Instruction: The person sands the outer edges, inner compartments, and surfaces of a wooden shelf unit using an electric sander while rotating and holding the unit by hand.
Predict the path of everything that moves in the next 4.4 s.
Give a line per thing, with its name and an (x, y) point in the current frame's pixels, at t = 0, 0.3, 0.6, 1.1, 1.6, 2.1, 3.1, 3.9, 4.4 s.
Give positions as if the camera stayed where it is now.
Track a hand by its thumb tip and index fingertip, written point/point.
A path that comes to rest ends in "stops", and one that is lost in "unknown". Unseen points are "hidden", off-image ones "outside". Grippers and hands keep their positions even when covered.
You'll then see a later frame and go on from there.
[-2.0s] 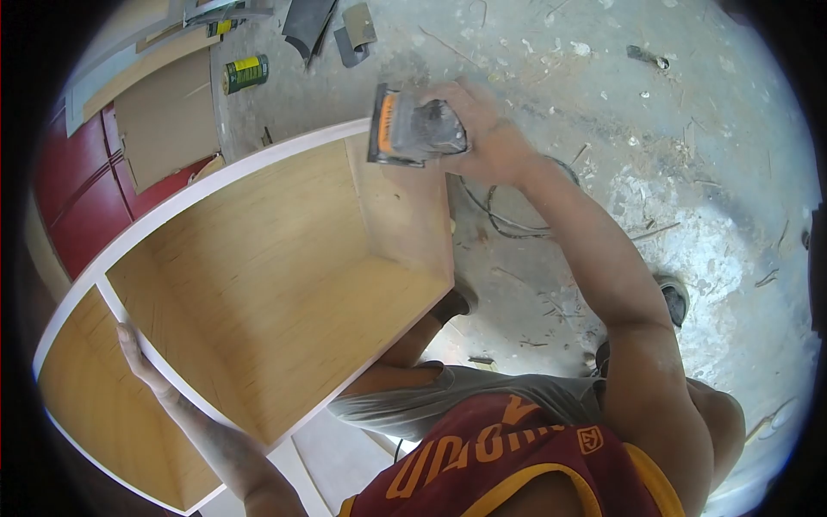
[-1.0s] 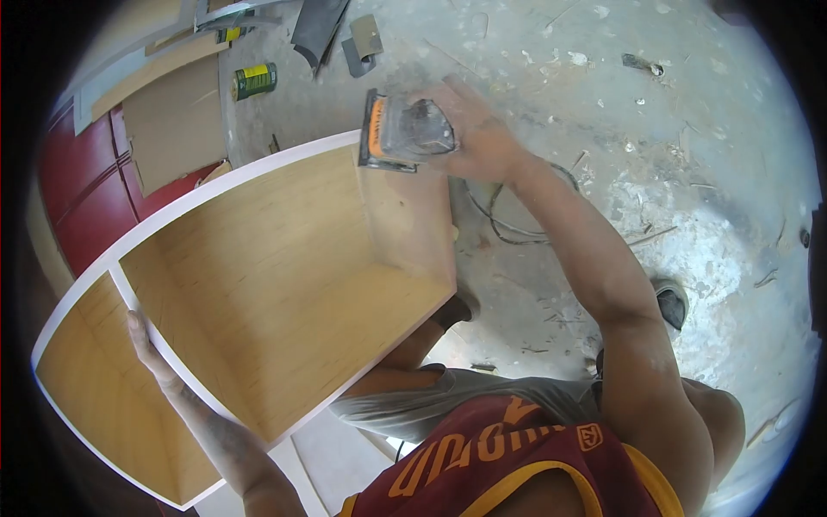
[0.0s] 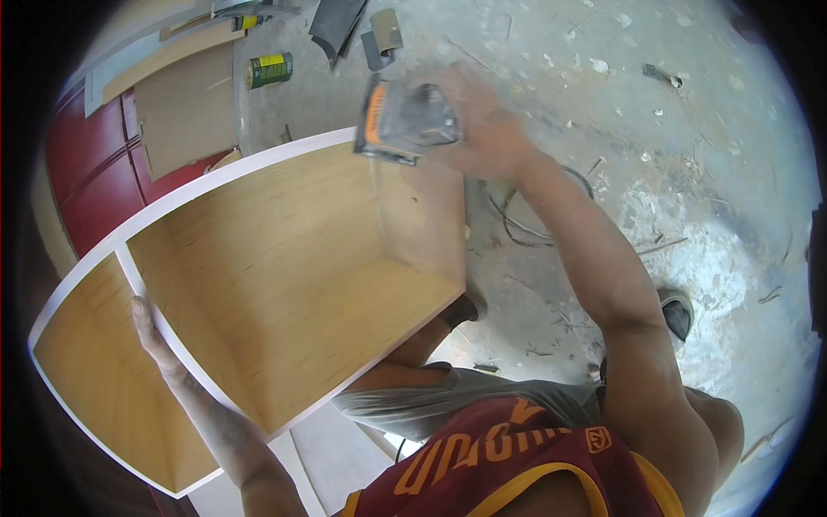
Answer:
orange and grey electric sander: (404, 119) (360, 125) (300, 137) (425, 121) (481, 156) (473, 133) (462, 127) (459, 128) (333, 156)
left hand: (132, 299)/(153, 266) (132, 297)/(156, 262) (133, 297)/(157, 261) (129, 298)/(144, 267) (126, 304)/(141, 275) (129, 308)/(146, 280) (131, 310)/(146, 281) (130, 306)/(146, 278) (129, 303)/(147, 272)
right hand: (433, 148)/(413, 85) (401, 153)/(374, 86) (336, 163)/(299, 97) (433, 143)/(453, 86) (487, 163)/(509, 130) (489, 160)/(495, 114) (480, 158)/(482, 109) (476, 163)/(467, 111) (358, 194)/(322, 147)

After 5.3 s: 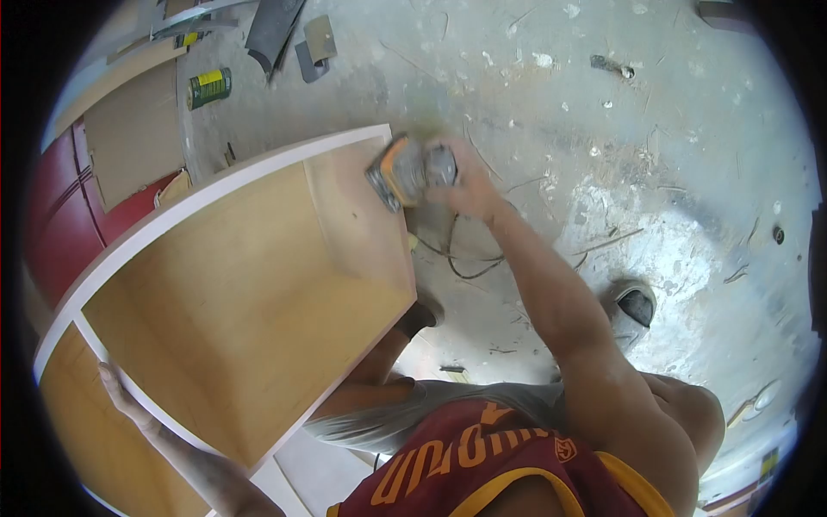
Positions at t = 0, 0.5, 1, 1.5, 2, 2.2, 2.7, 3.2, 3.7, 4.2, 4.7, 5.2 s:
orange and grey electric sander: (411, 171) (410, 151) (404, 146) (415, 230) (456, 132) (482, 120) (473, 157) (457, 209) (540, 245) (514, 244) (497, 234) (449, 274)
left hand: (98, 366)/(108, 334) (99, 365)/(108, 335) (97, 363)/(109, 333) (101, 363)/(112, 334) (168, 408)/(142, 391) (193, 489)/(171, 499) (201, 488)/(192, 490) (351, 384)/(336, 357) (446, 369)/(447, 350) (564, 415)/(566, 401) (380, 240)/(386, 238) (378, 182)/(362, 152)
right hand: (425, 193)/(429, 143) (427, 174)/(426, 126) (429, 167)/(422, 122) (427, 250)/(434, 207) (464, 150)/(487, 112) (493, 139)/(504, 115) (489, 175)/(501, 139) (476, 218)/(482, 201) (551, 245)/(546, 220) (533, 254)/(529, 238) (514, 255)/(528, 222) (463, 289)/(476, 253)

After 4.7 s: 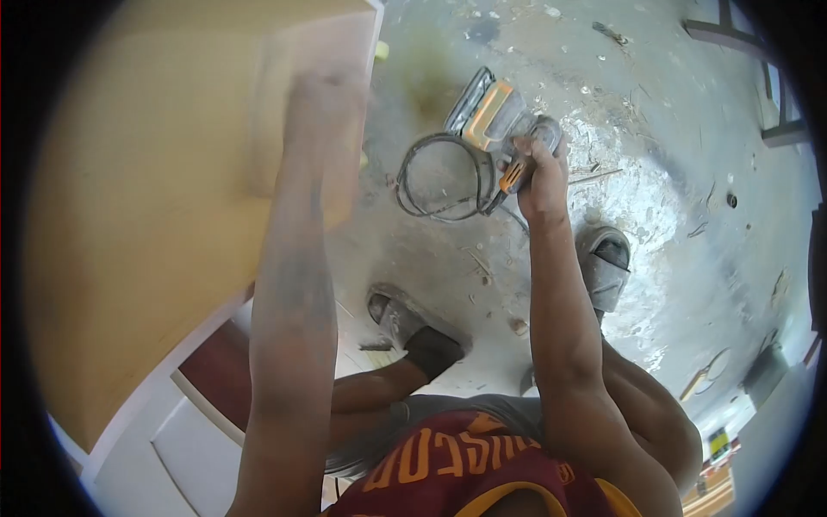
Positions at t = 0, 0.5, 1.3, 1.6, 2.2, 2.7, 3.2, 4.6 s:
orange and grey electric sander: (501, 123) (421, 177) (393, 122) (393, 143) (414, 166) (512, 186) (523, 210) (531, 212)
left hand: (366, 91)/(366, 100) (361, 62)/(355, 32) (348, 63)/(345, 37) (351, 63)/(344, 38) (349, 65)/(343, 39) (383, 115)/(383, 101) (368, 129)/(363, 121) (359, 152)/(354, 150)
right hand: (523, 142)/(534, 119) (437, 197)/(456, 160) (404, 155)/(424, 114) (396, 161)/(423, 120) (425, 186)/(441, 151) (522, 203)/(539, 177) (534, 226)/(548, 201) (540, 231)/(557, 202)

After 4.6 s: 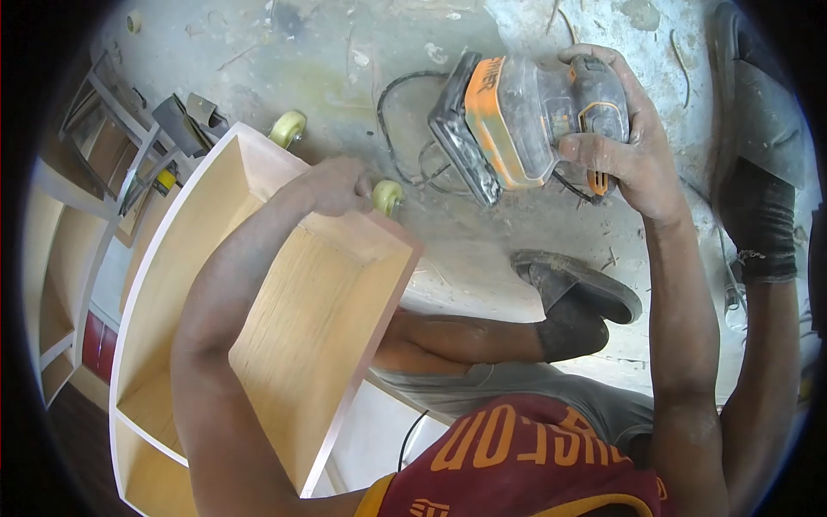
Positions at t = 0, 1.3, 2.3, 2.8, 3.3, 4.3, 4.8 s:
orange and grey electric sander: (530, 124) (530, 114) (554, 107) (555, 111) (552, 99) (523, 112) (536, 107)
left hand: (363, 207)/(363, 205) (396, 222)/(393, 216) (404, 217)/(395, 217) (398, 225)/(390, 218) (358, 195)/(351, 179) (348, 164)/(330, 174) (297, 104)/(291, 116)
right hand: (565, 145)/(561, 57) (571, 121)/(577, 45) (600, 131)/(596, 45) (600, 142)/(595, 50) (597, 133)/(590, 40) (557, 149)/(564, 47) (573, 145)/(576, 44)

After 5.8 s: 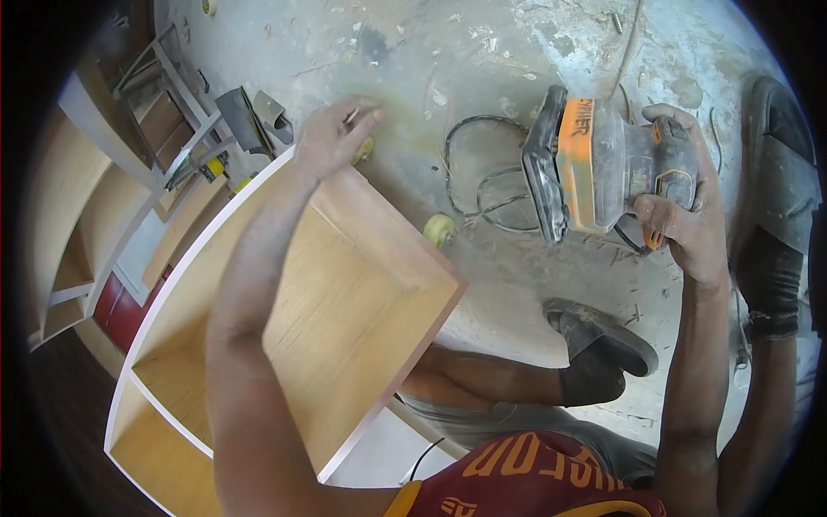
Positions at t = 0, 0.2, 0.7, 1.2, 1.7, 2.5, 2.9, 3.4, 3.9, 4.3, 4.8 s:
orange and grey electric sander: (607, 167) (600, 168) (614, 159) (612, 160) (618, 163) (532, 192) (428, 235) (383, 209) (401, 232) (392, 227) (417, 240)
left hand: (376, 117)/(364, 136) (382, 162)/(349, 165) (393, 167)/(366, 179) (357, 118)/(337, 134) (357, 133)/(340, 141) (339, 194)/(322, 182) (345, 201)/(325, 192) unknown
right hand: (635, 208)/(645, 113) (629, 208)/(638, 115) (645, 200)/(647, 107) (645, 202)/(650, 104) (648, 209)/(659, 105) (557, 229)/(566, 127) (449, 256)/(447, 189) (401, 222)/(386, 170) (422, 238)/(396, 190) (413, 237)/(389, 185) (435, 258)/(418, 200)

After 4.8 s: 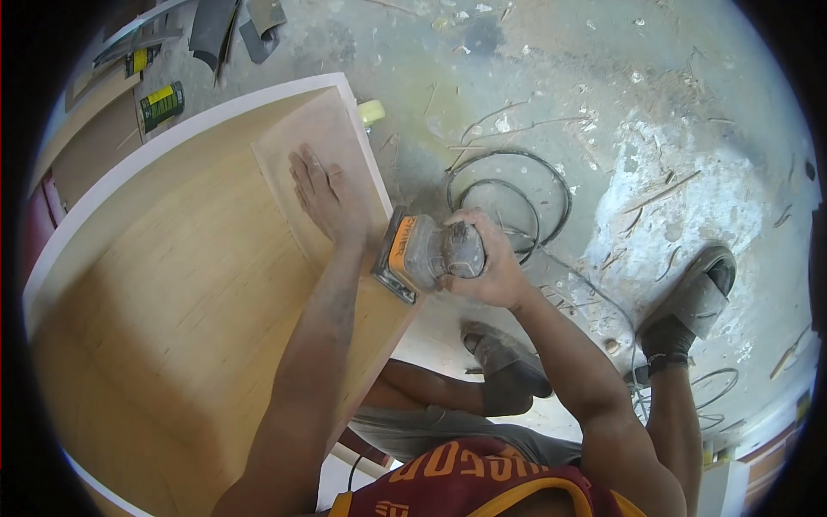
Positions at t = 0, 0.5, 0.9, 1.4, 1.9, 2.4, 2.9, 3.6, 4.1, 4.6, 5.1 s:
orange and grey electric sander: (428, 252) (423, 247) (417, 257) (424, 290) (432, 303) (433, 312) (434, 304) (436, 312) (433, 287) (449, 304) (455, 261)
left hand: (335, 166)/(303, 146) (337, 171)/(308, 149) (328, 176)/(301, 156) (326, 181)/(300, 162) stops
right hand: (441, 276)/(447, 213) (432, 271)/(444, 214) (431, 291)/(440, 236) (438, 318)/(443, 269) (443, 320)/(444, 273) (444, 330)/(445, 283) (447, 334)/(455, 291) (448, 332)/(454, 286) (453, 296)/(452, 260) (467, 295)/(455, 281) (476, 265)/(464, 236)

